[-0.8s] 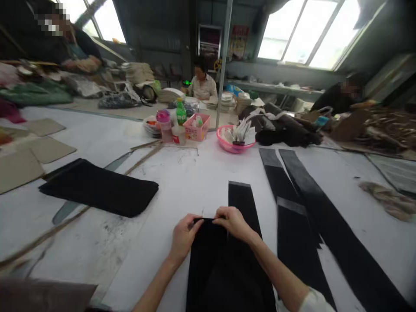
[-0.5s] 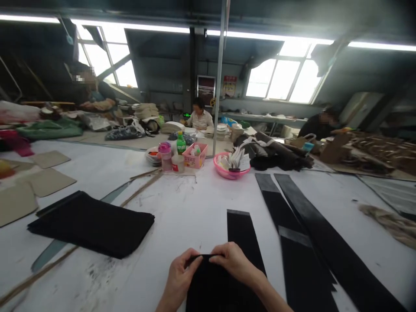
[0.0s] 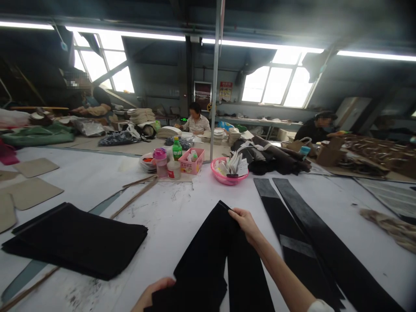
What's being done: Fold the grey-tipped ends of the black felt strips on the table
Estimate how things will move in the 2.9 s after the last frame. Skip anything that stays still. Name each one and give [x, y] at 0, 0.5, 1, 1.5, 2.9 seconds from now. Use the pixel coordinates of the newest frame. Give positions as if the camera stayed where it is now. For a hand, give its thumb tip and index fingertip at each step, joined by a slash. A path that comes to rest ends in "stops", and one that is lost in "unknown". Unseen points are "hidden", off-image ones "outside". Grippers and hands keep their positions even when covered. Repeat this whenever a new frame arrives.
stack of black felt strips with folded end: [203, 260] [190, 283] [199, 271] [219, 248] [190, 210]
left hand: [181, 286]/[187, 279] [182, 275]/[180, 248] [167, 302]/[169, 290] [192, 284]/[198, 275] unknown
right hand: [228, 210]/[228, 218] [230, 217]/[228, 222] [242, 205]/[237, 204] [253, 186]/[247, 184] [233, 195]/[232, 199]

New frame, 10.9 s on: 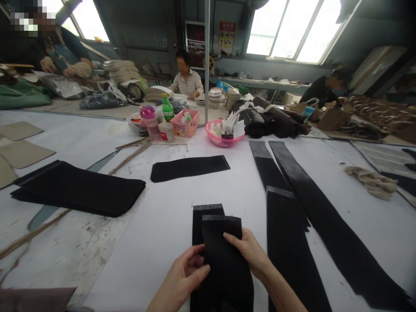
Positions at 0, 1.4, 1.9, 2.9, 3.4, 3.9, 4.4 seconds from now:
grey-tipped black felt strip: [228, 273] [213, 246] [213, 241] stops
left hand: [210, 266]/[210, 249] [197, 213]/[193, 222] stops
right hand: [226, 232]/[220, 230] [226, 210]/[226, 214] stops

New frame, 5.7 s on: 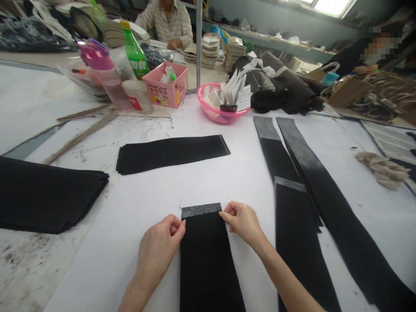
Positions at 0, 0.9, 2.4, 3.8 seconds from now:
grey-tipped black felt strip: [209, 267] [208, 268] [210, 276] [210, 292]
left hand: [183, 222]/[178, 235] [183, 222]/[178, 236] [183, 223]/[178, 234] [186, 231]/[195, 220]
right hand: [223, 213]/[226, 219] [223, 213]/[226, 219] [225, 214]/[222, 215] [218, 220]/[216, 218]

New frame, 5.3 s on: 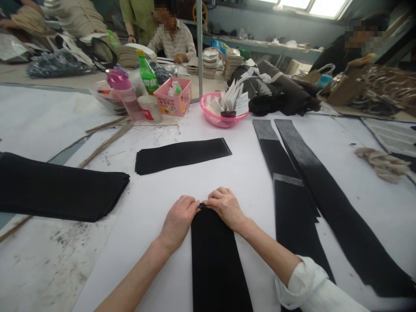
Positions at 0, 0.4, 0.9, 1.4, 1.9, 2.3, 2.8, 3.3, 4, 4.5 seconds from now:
left hand: [198, 208]/[200, 206] [196, 210]/[201, 204] [194, 213]/[198, 205] [195, 215]/[203, 203] [198, 214]/[207, 203] [200, 214]/[211, 202] [203, 213]/[215, 201] [208, 212]/[218, 202] [209, 211]/[221, 202] [209, 211]/[222, 202]
right hand: [206, 205]/[205, 205] [207, 206]/[203, 205] [208, 206]/[201, 203] [211, 204]/[208, 204] [214, 204]/[211, 205] [220, 204]/[217, 204] [223, 203]/[221, 203] [225, 203]/[223, 203] [231, 205]/[224, 201] [234, 201]/[223, 198]

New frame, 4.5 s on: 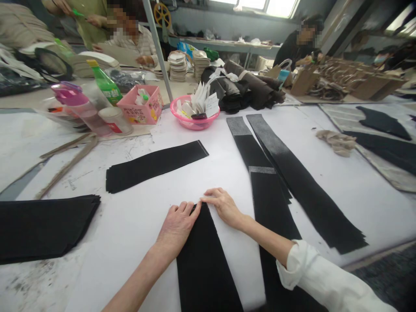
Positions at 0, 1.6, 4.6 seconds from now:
left hand: [188, 215]/[200, 204] [163, 229]/[170, 216] unknown
right hand: [212, 200]/[201, 200] [188, 214]/[189, 207] outside

